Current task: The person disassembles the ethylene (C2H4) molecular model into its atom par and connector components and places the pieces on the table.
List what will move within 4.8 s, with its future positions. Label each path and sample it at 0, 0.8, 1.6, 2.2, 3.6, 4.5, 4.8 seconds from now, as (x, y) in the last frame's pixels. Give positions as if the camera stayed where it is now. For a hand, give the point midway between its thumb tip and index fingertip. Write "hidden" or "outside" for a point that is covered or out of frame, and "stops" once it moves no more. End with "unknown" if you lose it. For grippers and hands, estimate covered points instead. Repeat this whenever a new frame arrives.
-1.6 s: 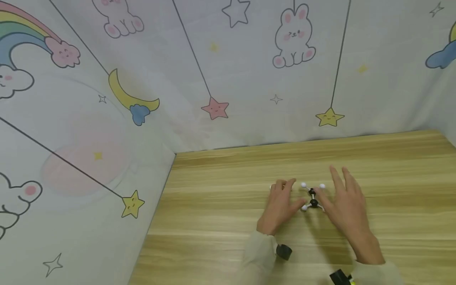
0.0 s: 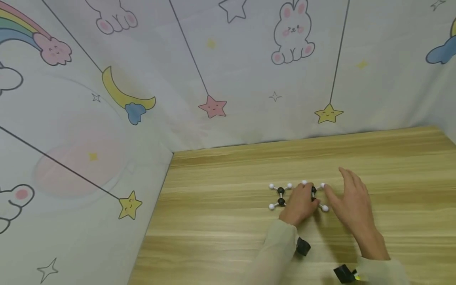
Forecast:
ball-and-stick ethylene model: (313, 196) (308, 189) (305, 190) (305, 192) (300, 198) (296, 197) (279, 192)
white atom ball: (323, 185) (321, 183) (320, 183) (321, 186) (316, 188) (342, 178) (351, 175)
white connector stick: (318, 188) (315, 183) (314, 184) (314, 186) (309, 188) (303, 188) (284, 180)
white atom ball: (304, 182) (301, 175) (298, 174) (299, 175) hidden hidden hidden
black atom ball: (313, 190) (309, 183) (306, 184) (306, 186) (301, 188) (295, 186) (276, 181)
left hand: (311, 192) (306, 186) (307, 183) (308, 186) (302, 189) (296, 187) (278, 182)
right hand: (327, 175) (330, 175) (315, 177) (312, 184) (308, 186) unknown

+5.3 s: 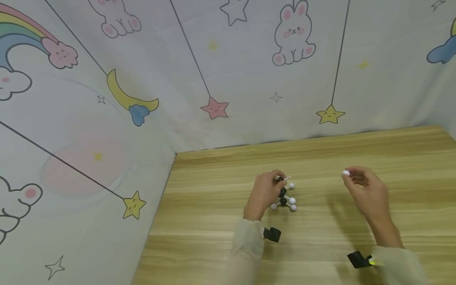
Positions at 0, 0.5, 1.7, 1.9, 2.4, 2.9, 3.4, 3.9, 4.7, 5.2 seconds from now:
ball-and-stick ethylene model: (282, 189) (283, 191) (288, 195) stops
white atom ball: (346, 173) (339, 172) (313, 173) (312, 172) (310, 173) (309, 173) hidden hidden hidden hidden
white connector stick: (287, 177) (289, 179) (295, 184) (296, 183) (296, 183) (298, 184) (297, 183) stops
black atom ball: (280, 179) (281, 180) (287, 184) stops
left hand: (281, 179) (283, 180) (289, 184) (290, 184) (290, 184) (291, 184) (285, 178) (287, 183) stops
right hand: (338, 172) (331, 171) (307, 173) (306, 172) (303, 173) (303, 172) (302, 170) (291, 183) (292, 180) (292, 179)

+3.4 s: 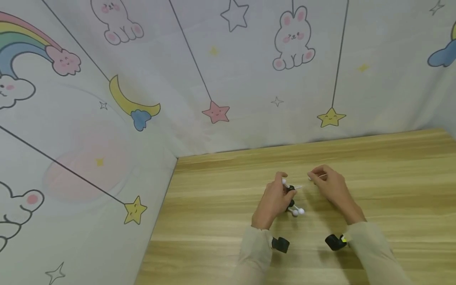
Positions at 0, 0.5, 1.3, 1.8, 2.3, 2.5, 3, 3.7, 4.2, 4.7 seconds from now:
ball-and-stick ethylene model: (291, 197) (291, 198) (292, 197) (292, 197) (286, 195) (271, 191) (278, 189) (278, 184) (281, 186) (283, 186)
white connector stick: (299, 187) (297, 189) (296, 187) (296, 186) (303, 179) (325, 173) (319, 188) (316, 192) stops
white atom ball: (284, 181) (285, 183) (284, 182) (284, 181) (278, 180) (261, 176) (269, 174) (274, 169) (277, 170) (285, 173)
black atom ball: (291, 188) (292, 188) (291, 187) (290, 186) (284, 186) (268, 181) (277, 180) (279, 178) (282, 180) (284, 180)
left hand: (287, 182) (289, 187) (288, 187) (288, 187) (280, 185) (266, 180) (273, 178) (275, 177) (278, 179) (281, 179)
right hand: (303, 173) (293, 187) (293, 184) (293, 183) (303, 177) (322, 172) (314, 187) (312, 192) (311, 192) (308, 178)

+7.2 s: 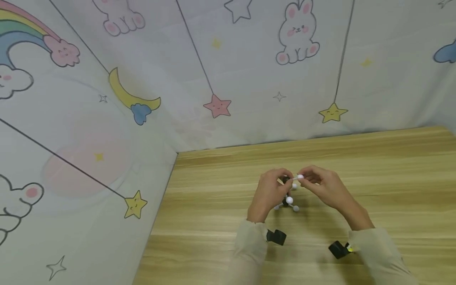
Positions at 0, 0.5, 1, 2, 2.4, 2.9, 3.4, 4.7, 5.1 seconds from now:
ball-and-stick ethylene model: (286, 186) (266, 189) (278, 192) (282, 191) (283, 192) (287, 191) (288, 191) (287, 191) (260, 188)
white atom ball: (300, 177) (335, 166) (324, 171) (317, 172) stops
white connector stick: (294, 179) (272, 180) (285, 182) (289, 183) (290, 184) (294, 184) (293, 184) (295, 185) (322, 174)
black atom ball: (286, 180) (265, 182) (277, 184) (281, 185) (282, 184) (286, 183) (287, 184) (288, 183) (258, 180)
left hand: (288, 179) (268, 180) (277, 183) (281, 184) (282, 183) (286, 183) (288, 184) (288, 184) (263, 178)
right hand: (293, 177) (326, 165) (317, 170) (312, 171) (315, 166) (291, 183) (290, 184) (293, 185) (315, 177)

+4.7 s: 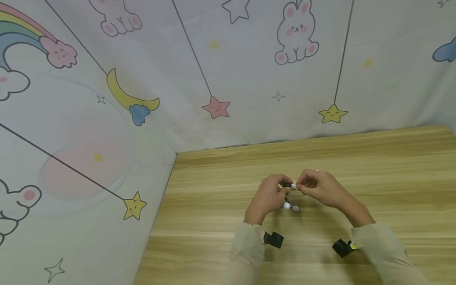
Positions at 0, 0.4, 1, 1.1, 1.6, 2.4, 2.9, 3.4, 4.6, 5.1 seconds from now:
ball-and-stick ethylene model: (286, 192) (259, 189) (271, 187) (271, 187) (279, 185) (289, 190) (292, 190) (292, 190) (289, 194) (275, 189)
white connector stick: (294, 186) (322, 175) (324, 188) (323, 188) (322, 188) hidden hidden hidden (324, 188) (324, 188)
black atom ball: (287, 184) (257, 181) (272, 175) (271, 175) (281, 175) (301, 181) (303, 182) (304, 182) (317, 172) (363, 174)
white connector stick: hidden hidden hidden hidden hidden (296, 186) (298, 188) (298, 187) (295, 191) (280, 184)
left hand: (287, 185) (262, 179) (271, 173) (272, 174) (276, 179) (289, 189) (291, 191) (292, 190) (287, 192) (275, 189)
right hand: (292, 186) (314, 178) (319, 188) (319, 188) (318, 188) (296, 180) (297, 181) (298, 181) (311, 173) (353, 173)

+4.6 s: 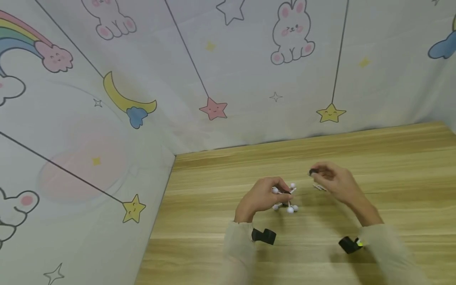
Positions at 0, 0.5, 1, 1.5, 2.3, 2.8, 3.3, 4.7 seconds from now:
ball-and-stick ethylene model: (286, 194) (273, 190) (275, 190) (276, 188) (285, 187) (285, 188) hidden (273, 184)
black atom ball: (313, 172) (360, 173) (358, 176) stops
white connector stick: (293, 191) (278, 185) (280, 185) (285, 187) (292, 189) (292, 189) hidden (325, 188)
left hand: (285, 193) (273, 189) (274, 189) (276, 188) (283, 186) (283, 189) unknown
right hand: (309, 172) (351, 173) (350, 175) (354, 171) (289, 190) (288, 190) unknown

